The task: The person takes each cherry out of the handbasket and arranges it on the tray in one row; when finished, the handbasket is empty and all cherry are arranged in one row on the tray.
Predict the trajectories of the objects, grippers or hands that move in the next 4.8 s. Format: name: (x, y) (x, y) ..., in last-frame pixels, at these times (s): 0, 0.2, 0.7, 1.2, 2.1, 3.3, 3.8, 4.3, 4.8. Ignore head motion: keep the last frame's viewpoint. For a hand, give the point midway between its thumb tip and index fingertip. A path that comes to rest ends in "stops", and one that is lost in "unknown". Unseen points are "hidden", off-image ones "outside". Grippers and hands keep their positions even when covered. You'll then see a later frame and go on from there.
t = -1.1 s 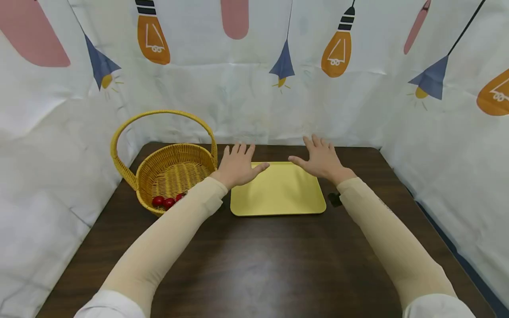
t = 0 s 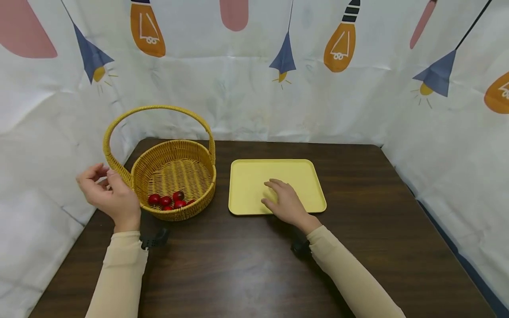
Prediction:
red cherry: (180, 204) (180, 204) (180, 204) (180, 204) (180, 204) (173, 205) (173, 189) (177, 187) (181, 184)
left hand: (98, 167) (105, 169) (119, 172) (122, 176) stops
right hand: (256, 193) (253, 190) (234, 181) (184, 177) (164, 205) (160, 208) (158, 190) (163, 189) (166, 185)

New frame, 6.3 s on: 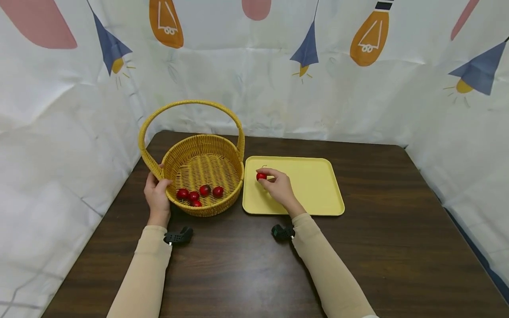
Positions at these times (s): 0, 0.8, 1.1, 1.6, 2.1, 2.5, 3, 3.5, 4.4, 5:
red cherry: (261, 177) (253, 184) (254, 184) (251, 184) stops
right hand: (250, 176) (243, 184) (245, 184) (242, 185) (243, 184) (246, 176) (243, 164) (217, 165) (199, 187) (206, 194)

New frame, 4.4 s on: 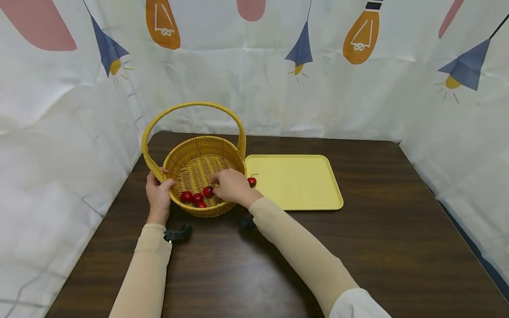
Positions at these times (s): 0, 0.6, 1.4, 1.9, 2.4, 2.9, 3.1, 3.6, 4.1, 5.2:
red cherry: hidden hidden (229, 169) (257, 162) (271, 165) (271, 170) (269, 174) (265, 181) stops
right hand: (203, 188) (211, 194) (210, 169) (244, 160) (261, 163) (260, 170) (259, 173) (255, 181) (254, 183) (257, 170)

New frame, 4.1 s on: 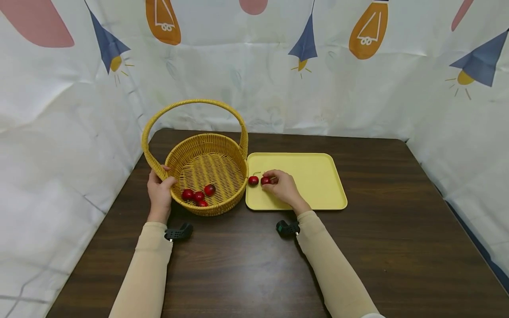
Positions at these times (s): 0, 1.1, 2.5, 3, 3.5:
right hand: (256, 182) (259, 169) (218, 170) (199, 174) (195, 188)

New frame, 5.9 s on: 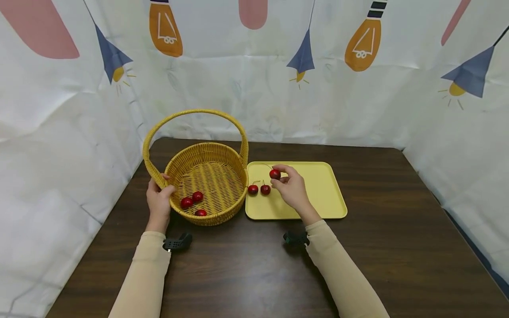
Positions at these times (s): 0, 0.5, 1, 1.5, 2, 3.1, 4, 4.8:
red cherry: (274, 174) (281, 182) (281, 186) (279, 188) stops
right hand: (264, 175) (271, 184) (271, 187) (269, 191) (269, 190) (270, 186) (268, 187) (260, 176)

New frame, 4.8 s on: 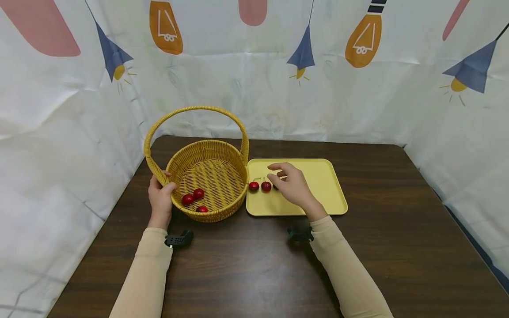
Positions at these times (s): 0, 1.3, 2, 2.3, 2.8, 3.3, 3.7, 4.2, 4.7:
red cherry: (202, 209) (202, 209) hidden hidden hidden hidden (210, 182) (243, 178) (281, 167)
right hand: (261, 173) (185, 199) (185, 210) (186, 211) (186, 213) (186, 199) (197, 183) (232, 179) (270, 168)

